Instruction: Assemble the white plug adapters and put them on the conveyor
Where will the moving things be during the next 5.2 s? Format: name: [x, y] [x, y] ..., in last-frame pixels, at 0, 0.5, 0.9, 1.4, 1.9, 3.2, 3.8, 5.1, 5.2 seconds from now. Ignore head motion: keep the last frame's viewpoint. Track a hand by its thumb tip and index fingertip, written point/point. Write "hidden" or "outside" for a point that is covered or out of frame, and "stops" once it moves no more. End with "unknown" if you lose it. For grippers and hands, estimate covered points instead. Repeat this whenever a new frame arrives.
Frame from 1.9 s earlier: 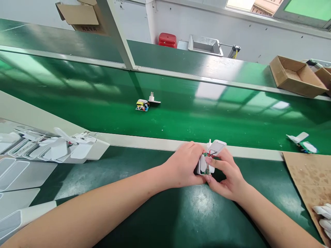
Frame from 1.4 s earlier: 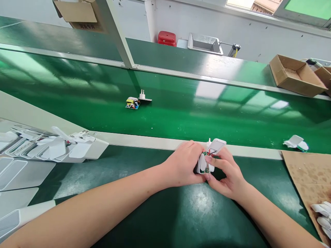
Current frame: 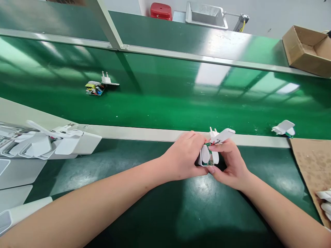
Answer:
right hand: [208, 166]/[210, 151] [207, 166]/[211, 150] [208, 166]/[210, 150] [208, 166]/[210, 150] [207, 167]/[210, 150] [211, 167]/[216, 153] [213, 168]/[218, 153] [210, 166]/[214, 154] [211, 166]/[214, 154]

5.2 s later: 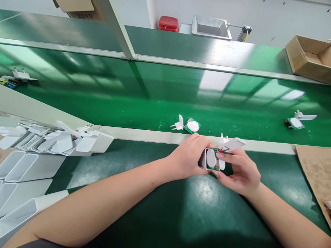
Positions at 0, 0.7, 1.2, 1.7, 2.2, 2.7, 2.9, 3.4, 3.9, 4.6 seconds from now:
white adapter housing: [204, 160] [204, 161] [203, 161] [203, 156] [203, 157] [204, 156] [206, 155] [221, 144] [220, 144] [197, 164]
circuit board with white plug cap: [219, 154] [218, 154] [210, 156] [212, 153] [210, 145] [208, 144] [210, 140] [217, 130] [216, 130] [200, 160]
left hand: [213, 172]/[211, 153] [212, 173]/[211, 153] [215, 172]/[210, 153] [213, 167]/[208, 152] [212, 163]/[203, 151] [211, 165]/[202, 151] [214, 164]/[203, 149] [217, 154]/[221, 133] [215, 153]/[220, 133] [192, 125]/[201, 134]
right hand: [215, 168]/[218, 156] [214, 169]/[216, 158] [210, 170]/[209, 163] [213, 164]/[210, 162] [209, 165]/[208, 157] [209, 165]/[206, 156] [215, 161]/[210, 153] [230, 140]/[225, 135] [230, 142]/[223, 136] [205, 174]/[194, 170]

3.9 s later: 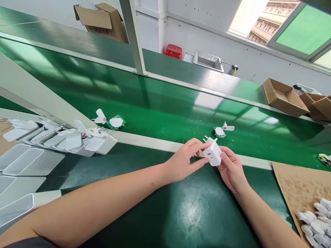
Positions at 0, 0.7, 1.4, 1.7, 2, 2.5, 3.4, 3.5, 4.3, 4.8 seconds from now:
white adapter housing: [213, 155] [193, 171] [188, 178] [189, 172] [197, 161] [203, 159] [198, 141] [195, 138] [188, 132] [188, 128]
circuit board with white plug cap: [210, 143] [196, 167] [190, 174] [192, 169] [205, 153] [209, 150] [200, 131] [199, 129] [191, 125] [187, 119]
left hand: [209, 161]/[214, 145] [192, 136]/[197, 145] [193, 137]/[197, 147] [191, 135]/[196, 147] [194, 138]/[198, 148] [205, 168]/[205, 153] [196, 149]/[197, 132] [195, 146]/[196, 131] [191, 141]/[187, 125] [191, 140]/[187, 125]
right hand: [221, 153]/[215, 149] [199, 181]/[190, 176] [199, 186]/[192, 178] [198, 183]/[189, 175] [206, 171]/[204, 162] [208, 166]/[209, 162] [203, 172]/[199, 169] [203, 173]/[199, 170] [201, 174]/[196, 174] [199, 175]/[195, 176]

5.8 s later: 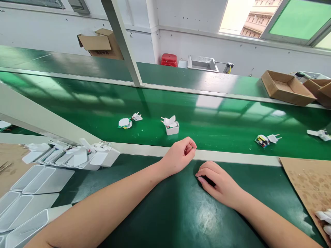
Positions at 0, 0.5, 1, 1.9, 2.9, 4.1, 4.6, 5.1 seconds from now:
left hand: [195, 151]/[194, 151] [196, 153]/[195, 154] [197, 156]/[197, 157] [198, 161]/[199, 164] stops

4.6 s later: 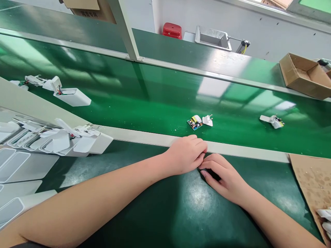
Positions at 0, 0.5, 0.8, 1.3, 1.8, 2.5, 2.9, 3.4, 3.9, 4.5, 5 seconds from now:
white adapter housing: [25, 207] [25, 207] [25, 207] [25, 207] [25, 207] [25, 207] [25, 207] [25, 207] [25, 207] [21, 209] [42, 198]
circuit board with white plug cap: [273, 121] [273, 121] [273, 121] [273, 121] [273, 121] [273, 121] [273, 121] [273, 121] [273, 121] [273, 121] [199, 113]
left hand: [202, 153]/[202, 155] [202, 153]/[203, 155] [202, 153]/[203, 155] [202, 153]/[203, 155] [202, 153]/[203, 155] [202, 153]/[202, 155] [202, 153]/[202, 155] [202, 154]/[203, 154] [202, 152]/[203, 151] [24, 216]/[20, 203] [14, 221]/[40, 201]
right hand: [205, 173]/[199, 171] [204, 173]/[199, 171] [205, 174]/[199, 171] [205, 173]/[199, 171] [205, 173]/[199, 171] [205, 174]/[199, 171] [205, 174]/[199, 171] [206, 172]/[201, 171] [205, 172]/[201, 173] [203, 168]/[200, 169] [195, 111]/[196, 103]

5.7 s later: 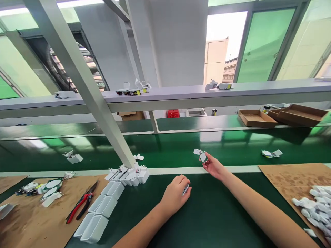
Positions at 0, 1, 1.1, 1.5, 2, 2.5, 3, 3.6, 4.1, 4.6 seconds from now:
white adapter housing: [186, 189] [196, 182] [197, 183] [197, 185] [196, 187] [196, 187] [196, 187] [196, 187] stops
left hand: [188, 188]/[190, 185] [200, 189]/[200, 175] [201, 190]/[200, 174] [202, 189]/[200, 174] [201, 190]/[199, 176] [202, 190]/[200, 175] [202, 190]/[200, 175] [202, 190]/[199, 177] [202, 190]/[199, 175] [203, 194]/[200, 177]
right hand: [204, 152]/[199, 157] [206, 181]/[205, 167] [205, 184]/[204, 169] [205, 187]/[202, 173] [203, 187]/[201, 175] [203, 187]/[202, 179] [202, 188]/[202, 180] [202, 186]/[202, 179] [201, 188]/[201, 179] [202, 191]/[198, 176]

